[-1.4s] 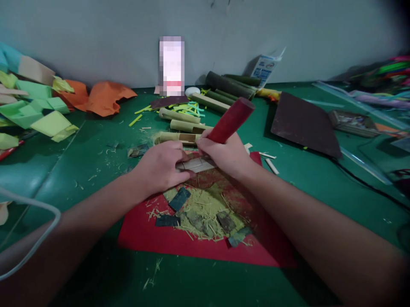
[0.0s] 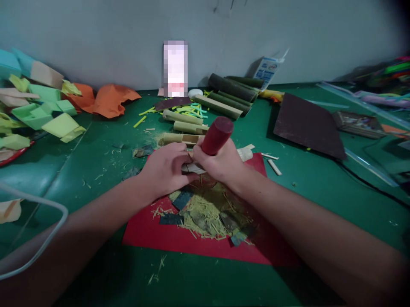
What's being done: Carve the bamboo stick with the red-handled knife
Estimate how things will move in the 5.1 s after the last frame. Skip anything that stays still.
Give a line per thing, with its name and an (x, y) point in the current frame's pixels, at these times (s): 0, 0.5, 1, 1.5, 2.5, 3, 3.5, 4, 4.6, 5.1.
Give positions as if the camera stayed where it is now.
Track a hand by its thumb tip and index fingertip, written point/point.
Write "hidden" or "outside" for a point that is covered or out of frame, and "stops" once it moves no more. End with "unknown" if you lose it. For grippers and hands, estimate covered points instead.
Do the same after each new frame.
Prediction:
red-handled carving knife: (214, 141) (222, 132) (219, 136) (222, 136) (232, 140) (230, 144) (232, 142) (233, 138) (227, 143) (238, 138)
right hand: (193, 151)/(199, 156) (195, 141)/(205, 153) (204, 118)/(199, 111) (220, 115)/(205, 117) (232, 118)/(228, 116) (202, 155)/(208, 157) (201, 150)/(206, 155) (203, 148)/(207, 154) (199, 151)/(205, 157) (205, 148)/(212, 158)

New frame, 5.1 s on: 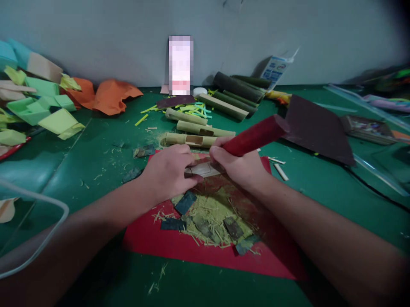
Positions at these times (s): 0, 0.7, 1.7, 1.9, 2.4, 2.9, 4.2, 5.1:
red-handled carving knife: (247, 141) (236, 147) (220, 163) (201, 169) (179, 139) (184, 131) (197, 137) (192, 133)
pale bamboo stick with marked lines: (200, 169) (197, 168) (192, 174) (184, 176) (191, 172) (190, 179) (189, 175) (193, 173)
left hand: (197, 177)/(191, 171) (200, 171)/(195, 167) (223, 180)/(226, 142) (222, 183)/(228, 151) (196, 142)/(184, 131) (199, 134)/(198, 132) (210, 163)/(207, 155) (214, 154)/(208, 152)
right hand: (210, 150)/(218, 161) (206, 152)/(211, 159) (201, 164)/(200, 159) (200, 163)/(200, 155) (216, 171)/(215, 160) (221, 180)/(219, 168) (212, 174)/(209, 161) (211, 175)/(210, 163)

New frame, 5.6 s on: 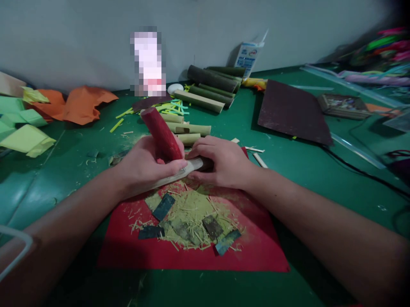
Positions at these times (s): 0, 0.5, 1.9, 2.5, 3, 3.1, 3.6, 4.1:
red-handled carving knife: (165, 140) (165, 141) (154, 131) (157, 130) (164, 138) (162, 137) (162, 139) (159, 150)
pale bamboo stick with marked lines: (173, 175) (173, 176) (171, 174) (171, 175) (166, 181) stops
left hand: (187, 162)/(183, 161) (188, 167)/(183, 163) (187, 147)/(178, 151) (183, 138)/(176, 147) (187, 158)/(181, 154) (187, 159)/(182, 155) (190, 154)/(179, 155) (186, 174)/(187, 163)

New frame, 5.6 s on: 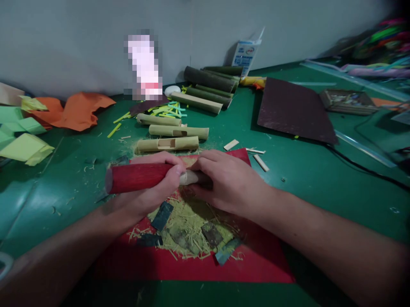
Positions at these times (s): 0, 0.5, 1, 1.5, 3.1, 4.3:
red-handled carving knife: (149, 177) (156, 189) (155, 177) (150, 165) (148, 145) (228, 140)
pale bamboo stick with marked lines: (182, 177) (177, 172) (180, 173) (179, 170) (172, 176) (184, 174)
left hand: (181, 166)/(183, 172) (187, 174)/(189, 185) (187, 165)/(187, 174) (183, 163)/(181, 178) (178, 141)/(182, 144) (176, 183)/(180, 174)
right hand: (193, 185)/(199, 180) (192, 183)/(198, 178) (191, 181)/(199, 176) (190, 178)/(198, 176) (188, 173)/(187, 155) (182, 145)/(195, 151)

